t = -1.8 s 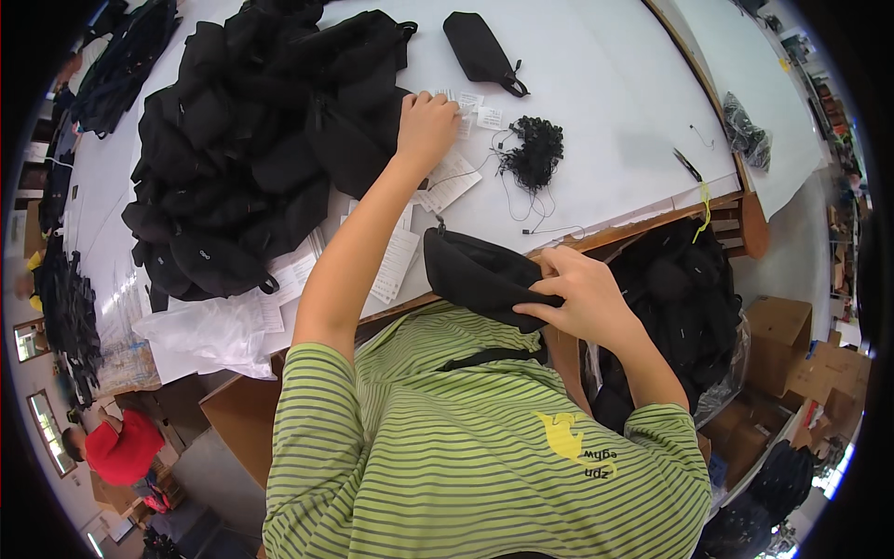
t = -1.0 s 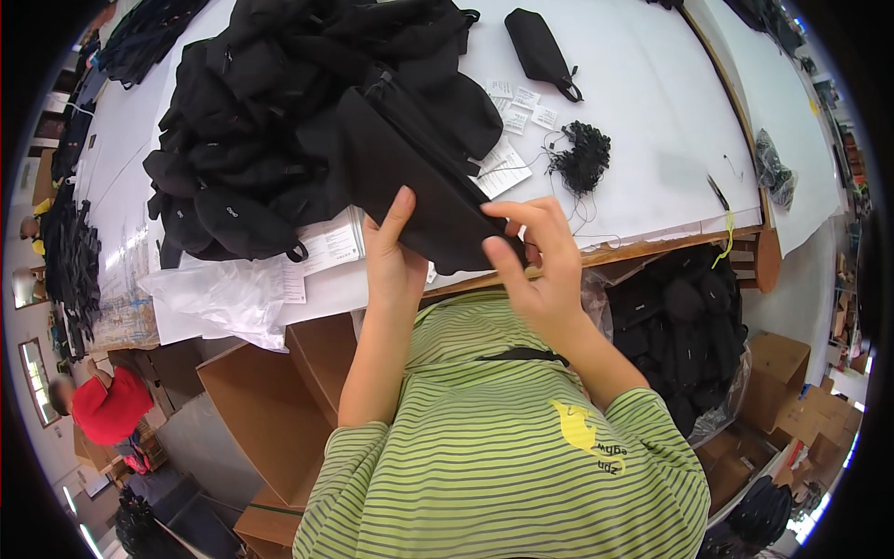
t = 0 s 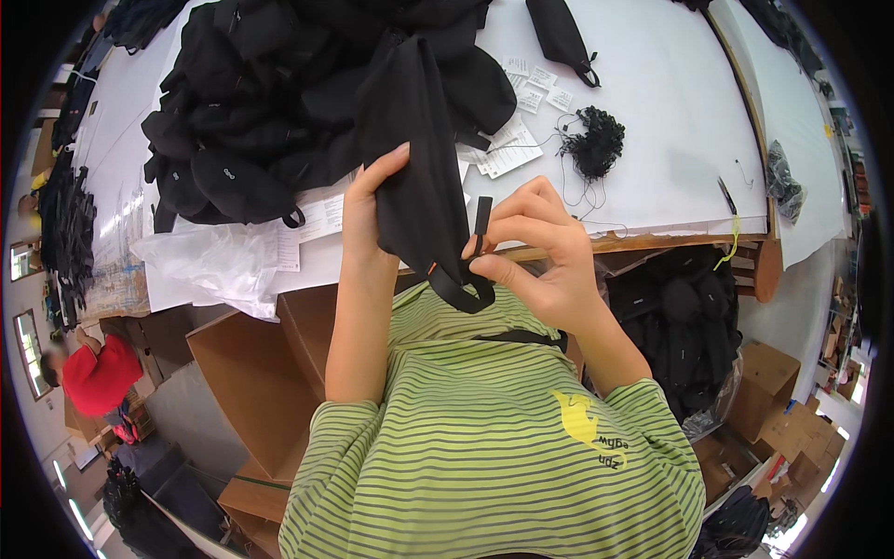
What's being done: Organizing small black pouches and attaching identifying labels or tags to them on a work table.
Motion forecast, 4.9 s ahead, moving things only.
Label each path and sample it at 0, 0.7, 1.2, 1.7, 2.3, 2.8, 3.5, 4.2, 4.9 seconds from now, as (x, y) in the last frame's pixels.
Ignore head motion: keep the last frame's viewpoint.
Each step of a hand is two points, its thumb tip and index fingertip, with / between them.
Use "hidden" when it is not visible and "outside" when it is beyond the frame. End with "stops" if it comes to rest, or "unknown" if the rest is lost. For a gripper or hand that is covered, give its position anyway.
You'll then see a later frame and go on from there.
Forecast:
black zip pouch: (416, 161) (451, 170) (461, 179) (575, 29) (581, 40) stops
black zip pouch: (413, 92) (413, 92) (413, 92) (413, 92) (413, 92) (413, 92) (413, 92) (413, 92) (412, 165)
black and white hang tag set: hidden hidden hidden (419, 194) (414, 194) (427, 206) (436, 219) (470, 211) (448, 231)
thin black tag string: hidden hidden hidden hidden hidden (464, 180) (459, 195) (486, 207) (426, 213)
left hand: (405, 155)/(422, 141) (404, 181)/(377, 140) (392, 173)/(386, 164) (422, 218)/(387, 182) (406, 205)/(390, 202) (451, 210)/(428, 187) (446, 220)/(439, 215) (469, 168)/(464, 156) (421, 228)/(412, 222)
right hand: (475, 268)/(485, 252) (518, 202)/(522, 180) (528, 176)/(530, 159) (575, 57)/(588, 48) (500, 159)/(504, 150) (467, 189)/(473, 187) (464, 202)/(471, 193) (491, 213)/(490, 216) (443, 221)/(443, 211)

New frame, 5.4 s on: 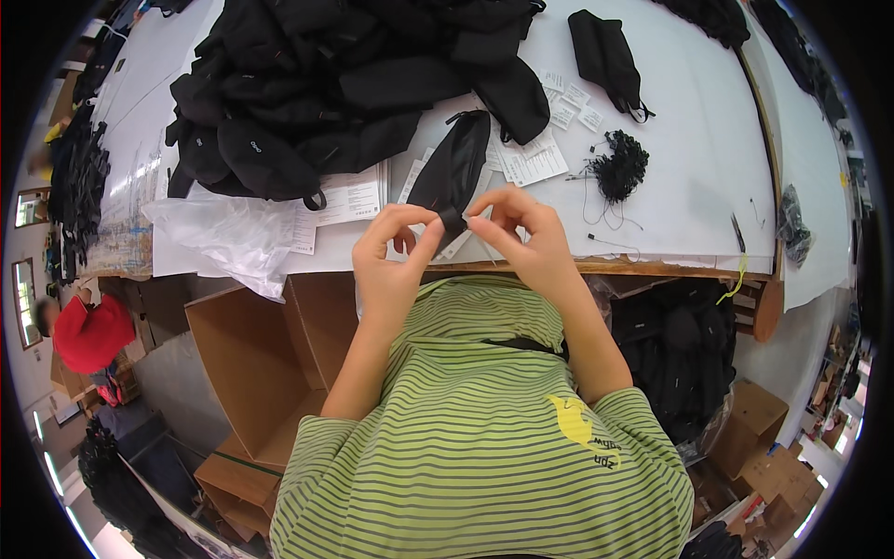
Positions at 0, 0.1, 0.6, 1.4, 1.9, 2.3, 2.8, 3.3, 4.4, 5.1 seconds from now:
black zip pouch: (453, 168) (451, 163) (451, 163) (451, 163) (477, 176) (481, 174) (499, 162) (524, 158) (499, 283) (501, 273)
black and white hang tag set: (455, 245) (464, 237) (489, 215) (480, 222) (544, 185) (564, 212) (568, 190) (589, 188) (579, 318) (598, 307)
thin black tag string: (454, 218) (482, 218) (488, 233) (477, 252) (550, 222) (555, 240) (544, 234) (544, 234) hidden hidden
left hand: (435, 228)/(432, 222) (414, 216)/(413, 214) (466, 239)/(464, 234) (477, 257)/(470, 257) (440, 171)/(457, 155) (451, 177)/(451, 163) (464, 166)/(464, 152) (483, 177)/(480, 162) (460, 308)/(458, 291) (468, 296)/(466, 279)
right hand: (474, 232)/(476, 227) (505, 213)/(510, 206) (514, 212)/(519, 198) (486, 240)/(490, 225) (563, 203)/(573, 191) (591, 205)/(596, 194) (561, 207)/(585, 181) (596, 193)/(607, 197) (583, 254)/(532, 274) (604, 292)/(599, 280)

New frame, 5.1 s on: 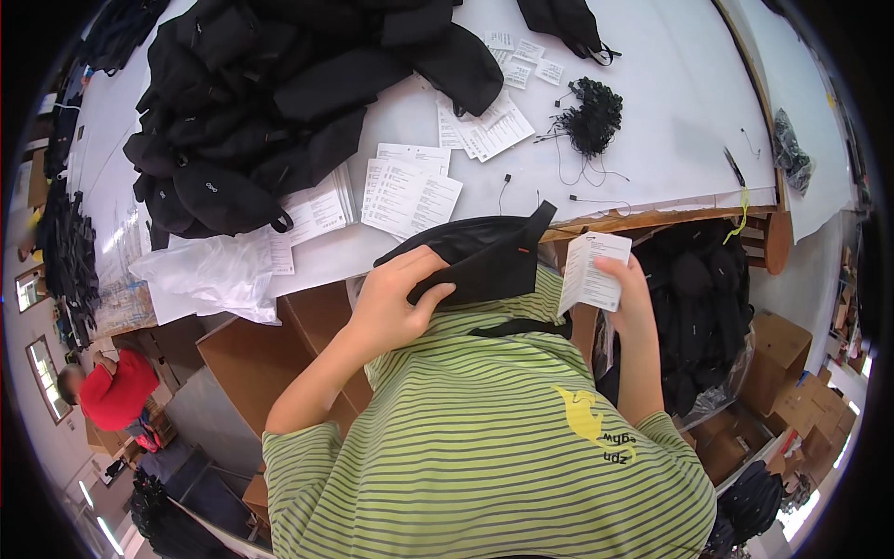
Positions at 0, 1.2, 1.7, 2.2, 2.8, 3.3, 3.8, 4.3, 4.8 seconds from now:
black zip pouch: (475, 261) (495, 295) (500, 268) (524, 282) (543, 240) (561, 191) (431, 165) (434, 183) (447, 199)
black and white hang tag set: (594, 271) (578, 161) (520, 201) hidden hidden hidden hidden hidden hidden
left hand: (449, 289)/(443, 272) (449, 336)/(441, 317) (467, 306)/(466, 285) (492, 279)/(499, 261) (507, 74)/(513, 60) (536, 170)/(536, 140) (412, 157)/(436, 136) (424, 161)/(429, 145) (436, 174)/(433, 158)
right hand: (597, 256)/(591, 243) (590, 155)/(576, 179) (531, 202)/(544, 212) (523, 270)/(532, 269) (571, 269)/(572, 256) (585, 219)/(595, 219) (493, 219)/(492, 180) (500, 229)/(500, 200) (536, 194)/(530, 195)

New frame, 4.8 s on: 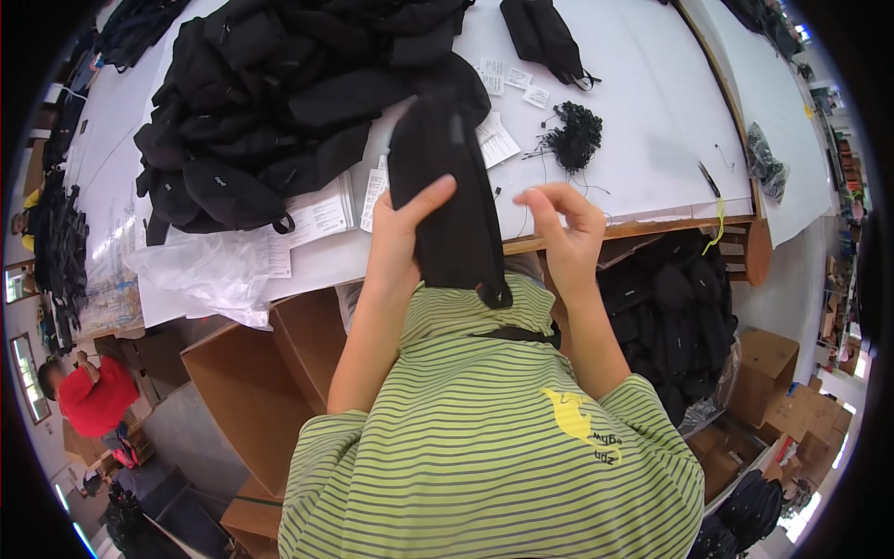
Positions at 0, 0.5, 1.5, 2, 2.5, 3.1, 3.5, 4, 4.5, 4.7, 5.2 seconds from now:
black zip pouch: (447, 196) (505, 215) (408, 212) (392, 206) (414, 173) (438, 162) (583, 46) (583, 31) (582, 39) stops
black and white hang tag set: hidden hidden hidden hidden hidden hidden (400, 195) (400, 195) (390, 189) (418, 206) (425, 217)
thin black tag string: (501, 215) (501, 215) (501, 215) (501, 215) (501, 215) (501, 215) (501, 215) (501, 215) (503, 223) (503, 219) (458, 190)
left hand: (437, 174)/(433, 165) (481, 214)/(471, 198) (385, 172)/(409, 171) (393, 170)/(406, 171) (375, 175)/(407, 156) (396, 197)/(370, 184) (384, 204)/(363, 185) (400, 210)/(369, 180) (379, 194)/(369, 198) (414, 201)/(396, 188) (444, 216)/(435, 205)
right hand: (525, 193)/(520, 195) (527, 157)/(535, 148) (465, 288)/(461, 281) (467, 283)/(458, 273) (470, 230)/(470, 191) (507, 196)/(509, 165) (601, 72)/(604, 70) (580, 88)/(589, 78) (523, 219)/(534, 214) (524, 210)/(530, 210) (469, 207)/(475, 201)

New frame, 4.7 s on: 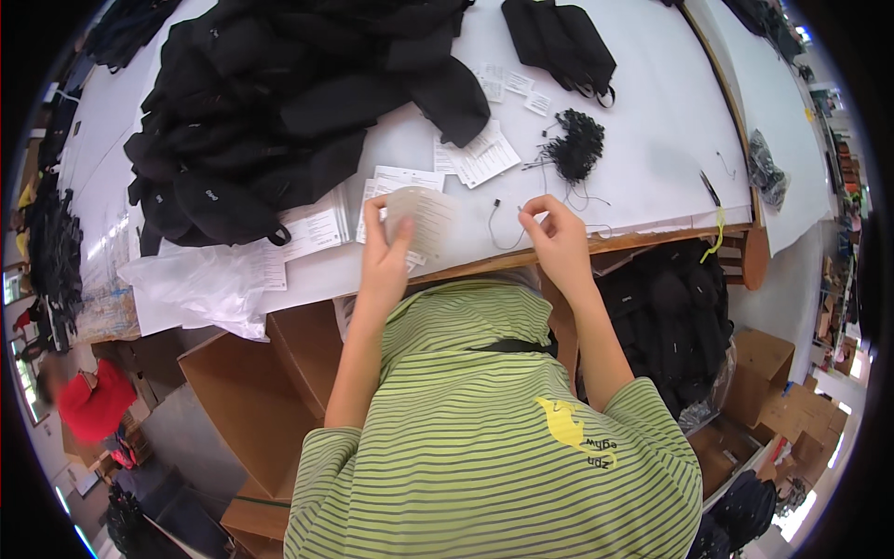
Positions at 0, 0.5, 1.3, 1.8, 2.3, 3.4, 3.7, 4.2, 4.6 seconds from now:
black zip pouch: hidden (421, 38) (421, 38) (421, 38) (454, 36) (459, 166) (454, 173) stops
black and white hang tag set: (416, 224) (424, 240) (432, 284) (452, 228) (487, 214) (482, 258) (471, 252) (480, 262) (482, 265)
thin black tag string: (503, 235) (457, 217) (444, 258) (475, 257) (529, 226) (433, 228) (476, 231) (469, 249) (470, 251)
left hand: (412, 214)/(393, 199) (443, 233)/(433, 219) (436, 245)/(441, 258) (403, 80)/(398, 73) (441, 86)/(423, 77) (402, 222)/(400, 221) (431, 236)/(433, 229) (453, 256)/(448, 252) (454, 259)/(446, 257)
right hand: (524, 220)/(530, 220) (468, 224)/(475, 217) (456, 259)/(466, 252) (465, 237)/(472, 244) (488, 217)/(493, 222) (469, 232)/(474, 227) (495, 221)/(500, 211) (474, 237)/(472, 237) (472, 238)/(472, 241)

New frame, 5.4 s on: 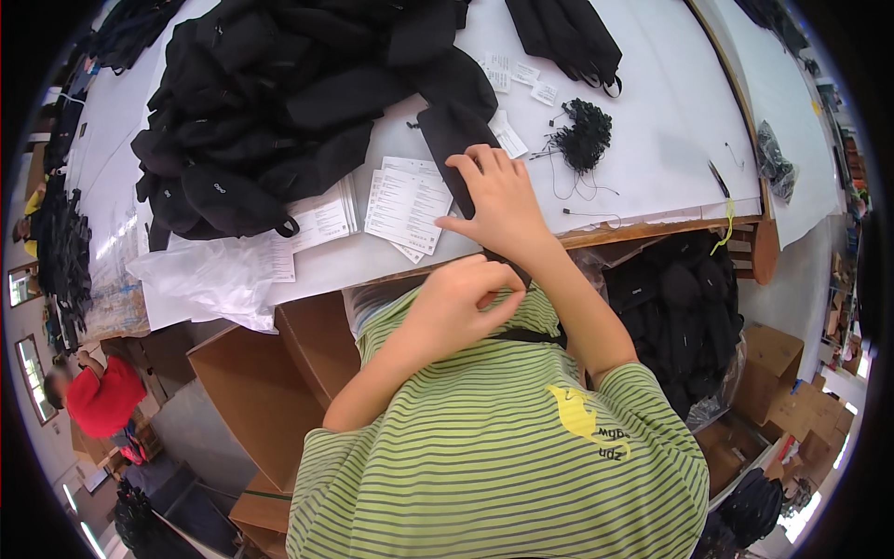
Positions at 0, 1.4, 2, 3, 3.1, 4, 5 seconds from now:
black zip pouch: (461, 151) (472, 247) (451, 286) (471, 302) (472, 303) (487, 283) (446, 178)
black and white hang tag set: hidden hidden (525, 317) (529, 163) (530, 164) hidden hidden
left hand: (509, 291)/(508, 283) (445, 263)/(456, 253) (427, 310)/(437, 288) (440, 330)/(448, 309) (441, 330)/(448, 308) (499, 219)/(496, 204) (437, 203)/(451, 173)
right hand: (449, 206)/(460, 168) (478, 225)/(467, 207) (521, 329)/(493, 270) (542, 169)/(519, 194) (544, 166)/(525, 199) (515, 309)/(523, 292) (496, 230)/(508, 211)

